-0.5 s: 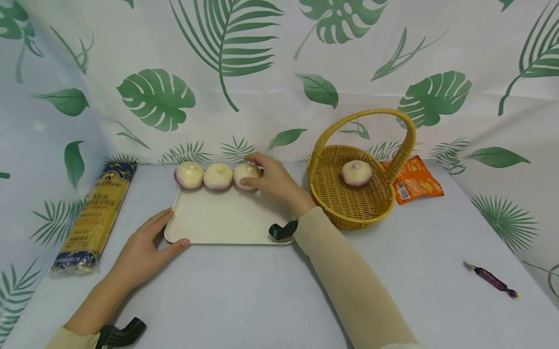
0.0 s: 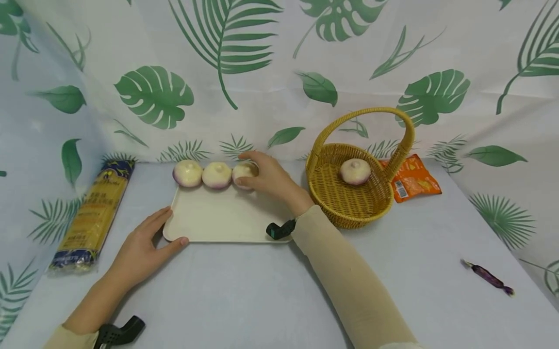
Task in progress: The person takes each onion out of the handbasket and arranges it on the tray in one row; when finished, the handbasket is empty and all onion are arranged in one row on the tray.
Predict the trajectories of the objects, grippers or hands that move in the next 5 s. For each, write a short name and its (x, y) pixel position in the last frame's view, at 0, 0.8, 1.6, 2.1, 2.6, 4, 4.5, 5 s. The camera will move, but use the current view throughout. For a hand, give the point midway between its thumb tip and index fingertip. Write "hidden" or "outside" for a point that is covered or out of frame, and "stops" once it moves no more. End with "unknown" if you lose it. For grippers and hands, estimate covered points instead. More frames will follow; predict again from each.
right hand: (247, 168) (234, 165) (240, 165) (253, 159) (301, 138) (364, 146) (355, 156) (351, 170)

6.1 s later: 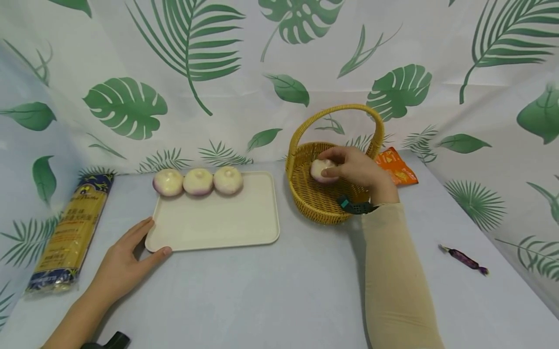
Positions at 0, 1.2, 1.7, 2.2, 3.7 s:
peeled white and purple onion: (324, 170) (322, 158) (296, 161) (264, 161) (253, 175)
right hand: (329, 167) (328, 155) (304, 158) (271, 156) (260, 168)

